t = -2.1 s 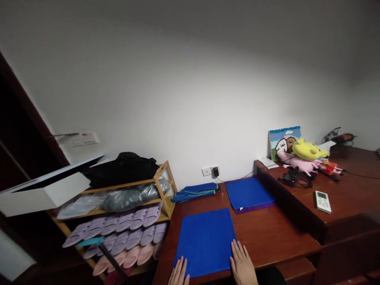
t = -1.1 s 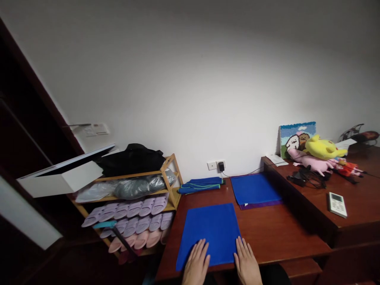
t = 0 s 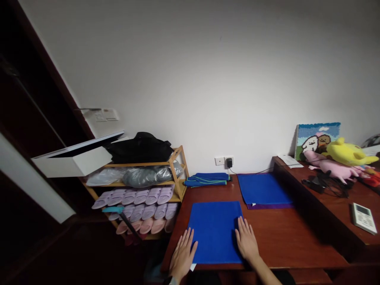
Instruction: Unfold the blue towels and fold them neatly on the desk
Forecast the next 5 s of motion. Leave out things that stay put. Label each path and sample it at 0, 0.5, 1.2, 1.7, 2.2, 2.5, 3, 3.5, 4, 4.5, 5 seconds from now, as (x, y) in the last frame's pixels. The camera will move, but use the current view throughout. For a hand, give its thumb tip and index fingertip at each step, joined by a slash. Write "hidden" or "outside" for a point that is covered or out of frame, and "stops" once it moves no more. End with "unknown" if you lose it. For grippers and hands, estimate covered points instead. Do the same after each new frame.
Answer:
left hand: (195, 244)/(193, 229) (198, 239)/(196, 224) (205, 224)/(200, 213) (204, 225)/(199, 213) (202, 219)/(197, 213) (232, 217)/(230, 207) (199, 215)/(194, 208) (197, 216)/(193, 208) (214, 208)/(212, 199) (216, 209)/(214, 200) (199, 208)/(197, 202)
right hand: (236, 231)/(238, 219) (235, 227)/(238, 217) (235, 227)/(238, 217) (233, 215)/(236, 207) (234, 215)/(237, 207) (235, 217)/(236, 208) (234, 216)/(237, 208) (233, 209)/(236, 201) stops

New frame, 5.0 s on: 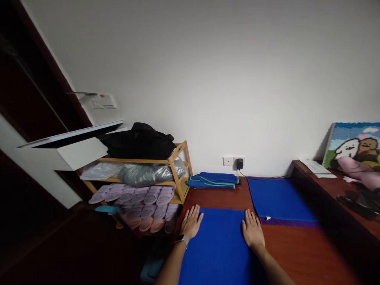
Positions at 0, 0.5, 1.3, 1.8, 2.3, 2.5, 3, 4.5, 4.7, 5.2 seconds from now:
left hand: (202, 214)/(200, 206) (238, 227)/(237, 213) (212, 226)/(210, 212) (223, 238)/(219, 222) (202, 237)/(197, 222) (202, 236)/(197, 222) (204, 233)/(200, 219) (197, 240)/(192, 226) (205, 238)/(202, 222) (217, 250)/(213, 232)
right hand: (243, 221)/(246, 211) (244, 222)/(247, 211) (243, 221)/(247, 211) (244, 222)/(247, 211) (247, 221)/(249, 211) (246, 232)/(250, 221) (245, 236)/(247, 224) (246, 252)/(250, 237) stops

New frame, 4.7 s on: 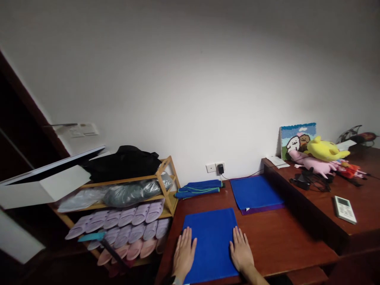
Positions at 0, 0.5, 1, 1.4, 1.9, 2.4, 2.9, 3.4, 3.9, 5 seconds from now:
left hand: (196, 240)/(192, 227) (207, 246)/(203, 233) (192, 251)/(186, 239) (198, 246)/(193, 233) (213, 255)/(210, 239) (194, 260)/(189, 244) (192, 257)/(188, 243) (231, 257)/(229, 240) (189, 264)/(184, 247) (192, 257)/(188, 241)
right hand: (231, 241)/(234, 229) (230, 241)/(234, 229) (231, 246)/(234, 233) (232, 251)/(234, 236) (232, 251)/(234, 237) (233, 252)/(236, 237) (234, 262)/(236, 245) (234, 262)/(235, 246) (233, 264)/(236, 248) (232, 244)/(235, 231)

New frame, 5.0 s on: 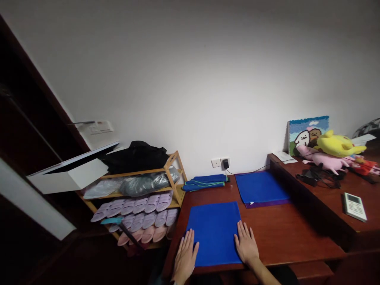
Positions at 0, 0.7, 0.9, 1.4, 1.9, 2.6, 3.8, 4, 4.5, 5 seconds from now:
left hand: (197, 243)/(194, 228) (207, 231)/(203, 220) (200, 232)/(196, 221) (200, 233)/(196, 221) (198, 231)/(196, 221) (217, 226)/(214, 215) (205, 219)/(202, 209) (229, 217)/(227, 206) (202, 216)/(198, 209) (200, 216)/(195, 209)
right hand: (235, 234)/(238, 223) (236, 234)/(238, 223) (236, 235)/(238, 223) (233, 220)/(237, 211) (233, 221)/(237, 212) (233, 222)/(237, 212) (230, 214)/(235, 206) (232, 216)/(234, 207) (231, 215)/(235, 206) (229, 209)/(233, 201)

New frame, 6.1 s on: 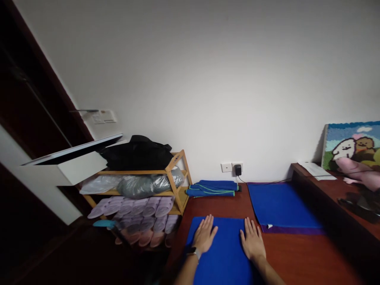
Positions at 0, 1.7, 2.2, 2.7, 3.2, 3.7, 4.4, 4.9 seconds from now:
blue towel with white tag: (221, 253) (221, 253) (221, 253) (227, 265) (229, 266) outside outside outside
left hand: (216, 228)/(214, 216) (179, 256)/(181, 248) unknown

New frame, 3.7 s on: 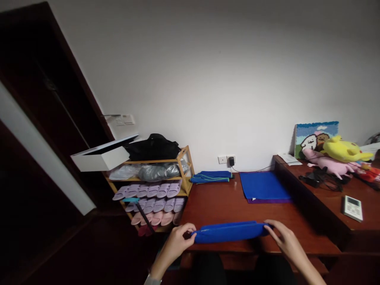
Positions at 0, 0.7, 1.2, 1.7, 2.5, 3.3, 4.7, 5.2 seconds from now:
blue towel with white tag: (229, 232) (256, 244) (271, 219) (263, 165) (260, 186) (258, 203) (259, 197) (260, 204)
left hand: (193, 234)/(196, 233) (208, 234)/(215, 242) (239, 188)/(240, 189) (243, 163)/(245, 162) (245, 195)/(248, 194) (240, 214)/(246, 214) (242, 206)/(247, 207) (242, 214)/(247, 215)
right hand: (267, 229)/(264, 223) (316, 241)/(309, 231) (309, 187)/(303, 184) (288, 160)/(286, 159) (285, 194)/(282, 192) (290, 211)/(283, 209) (290, 208)/(286, 206) (291, 214)/(287, 212)

